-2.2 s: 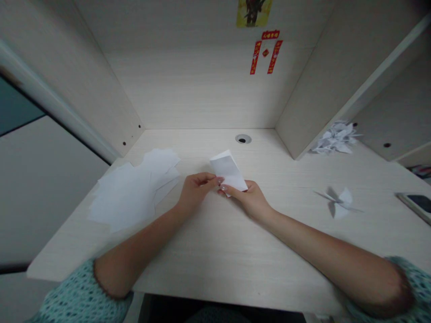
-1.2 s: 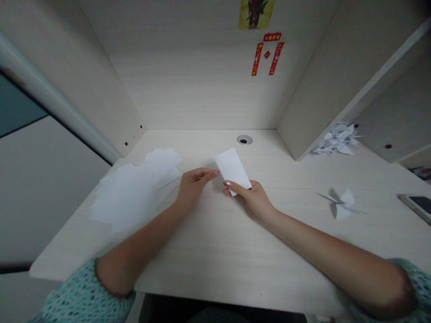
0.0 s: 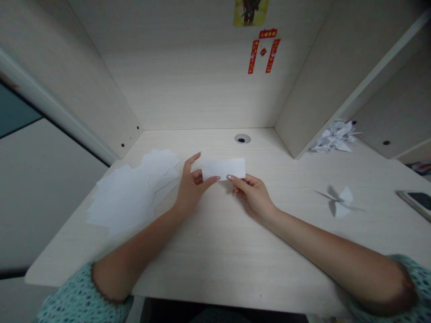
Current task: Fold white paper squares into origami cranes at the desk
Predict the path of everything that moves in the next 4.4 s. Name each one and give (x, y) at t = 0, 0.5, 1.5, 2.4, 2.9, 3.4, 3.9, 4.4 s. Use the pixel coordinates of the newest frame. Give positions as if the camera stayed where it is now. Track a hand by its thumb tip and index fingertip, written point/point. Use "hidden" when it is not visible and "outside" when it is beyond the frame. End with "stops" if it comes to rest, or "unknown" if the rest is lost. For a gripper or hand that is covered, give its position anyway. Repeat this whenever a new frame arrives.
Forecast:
left hand: (219, 179)/(202, 156) (224, 184)/(217, 177) (219, 183)/(222, 175) (228, 186)/(224, 167) (223, 183)/(223, 169) (221, 178)/(226, 176) (215, 174)/(219, 175) (208, 168)/(213, 165)
right hand: (230, 177)/(232, 185) (228, 181)/(228, 188) (229, 179)/(221, 180) (228, 182)/(222, 179) (225, 186)/(221, 176) (224, 187)/(220, 178) (239, 171)/(239, 161) (239, 177)/(228, 175)

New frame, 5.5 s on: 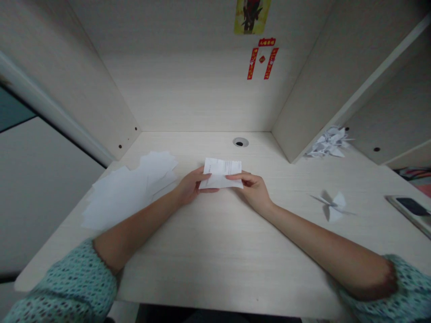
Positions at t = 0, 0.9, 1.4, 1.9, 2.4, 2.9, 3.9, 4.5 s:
white origami paper square: (222, 173) (222, 181) (220, 181) (220, 182) (220, 182) (218, 178) (224, 175) (227, 175)
left hand: (213, 175)/(218, 167) (222, 183)/(218, 168) (219, 181)/(218, 173) (219, 180)/(219, 173) (218, 181)/(219, 173) (216, 177)/(214, 170) (221, 180)/(208, 162) (225, 182)/(224, 181)
right hand: (230, 185)/(229, 178) (230, 185)/(234, 170) (233, 179)/(228, 179) (233, 179)/(229, 181) (233, 179)/(229, 181) (231, 180)/(227, 181) (225, 185)/(226, 191) (229, 181)/(230, 189)

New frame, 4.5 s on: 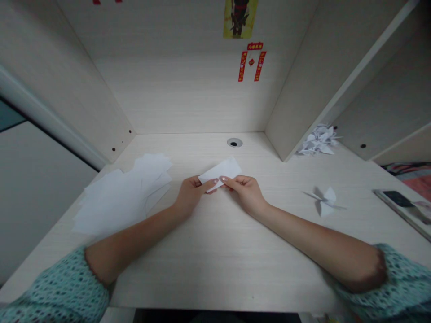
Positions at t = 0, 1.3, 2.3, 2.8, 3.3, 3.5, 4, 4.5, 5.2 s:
white origami paper square: (220, 174) (220, 175) (219, 177) (217, 178) (219, 176) (219, 176) (226, 172) (222, 178) (222, 188)
left hand: (219, 181)/(218, 181) (216, 184)/(216, 192) (201, 172)/(202, 178) (200, 171)/(200, 179) (200, 171)/(201, 179) (200, 171)/(202, 181) (190, 168)/(195, 173) (212, 180)/(212, 189) (214, 181)/(214, 186)
right hand: (223, 180)/(225, 188) (218, 189)/(217, 194) (217, 191)/(218, 197) (216, 191)/(219, 198) (220, 191)/(221, 190) (222, 190)/(222, 184) (227, 185)/(227, 183) (229, 186)/(224, 189) (230, 185)/(226, 190)

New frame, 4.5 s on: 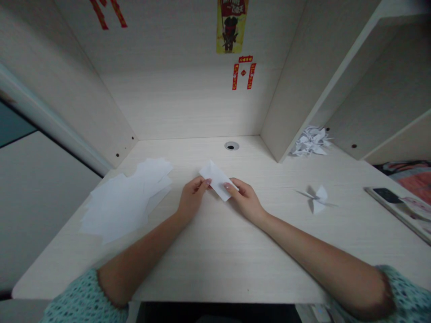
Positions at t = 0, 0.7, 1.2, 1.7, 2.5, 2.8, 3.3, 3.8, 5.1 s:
white origami paper square: (218, 179) (219, 188) (217, 192) (219, 182) (220, 181) (217, 177) (220, 177) (220, 177) (220, 182)
left hand: (210, 181)/(209, 190) (211, 182)/(212, 187) (232, 213)/(222, 176) (212, 182)/(213, 181) (214, 184)/(216, 181) (202, 185)/(208, 174) (206, 187)/(210, 170) (210, 179)/(209, 171) (215, 187)/(204, 166)
right hand: (224, 186)/(221, 190) (225, 185)/(223, 190) (220, 198)/(223, 200) (233, 176)/(234, 180) (236, 175)/(234, 173) (237, 174)/(235, 170) (237, 175)/(234, 168) (238, 174)/(237, 164) (227, 190)/(223, 178)

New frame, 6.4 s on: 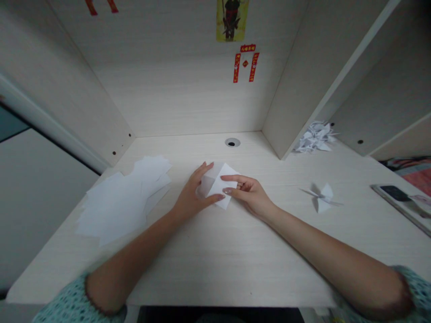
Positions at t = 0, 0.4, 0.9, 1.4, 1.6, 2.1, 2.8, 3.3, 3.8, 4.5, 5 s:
left hand: (221, 198)/(215, 167) (221, 197)/(217, 171) (220, 192)/(219, 177) (217, 187)/(219, 177) (217, 187)/(219, 177) (214, 184)/(214, 177) (216, 184)/(216, 177) (222, 193)/(223, 190) (221, 189)/(221, 189) (222, 191)/(223, 192) (219, 188)/(221, 191)

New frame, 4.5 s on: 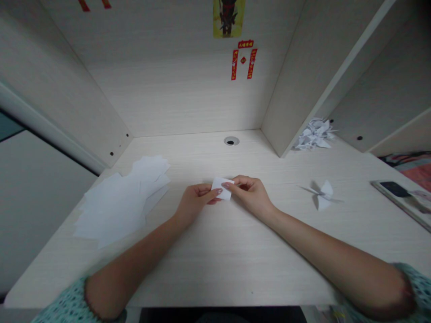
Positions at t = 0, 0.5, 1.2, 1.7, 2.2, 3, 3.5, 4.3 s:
white origami paper square: (222, 188) (221, 187) (217, 184) (219, 189) (212, 184) (217, 177) (219, 180) (223, 181)
left hand: (222, 190)/(223, 191) (219, 187)/(221, 191) (217, 184)/(218, 189) (219, 189)/(218, 194) (214, 183)/(214, 178) (213, 181)/(204, 163) (215, 185)/(213, 168) (221, 190)/(221, 186)
right hand: (225, 185)/(227, 190) (228, 181)/(228, 190) (234, 177)/(228, 176) (226, 188)/(221, 185) (223, 191)/(218, 186) (224, 192)/(221, 179) (223, 193)/(221, 181) (228, 185)/(227, 189)

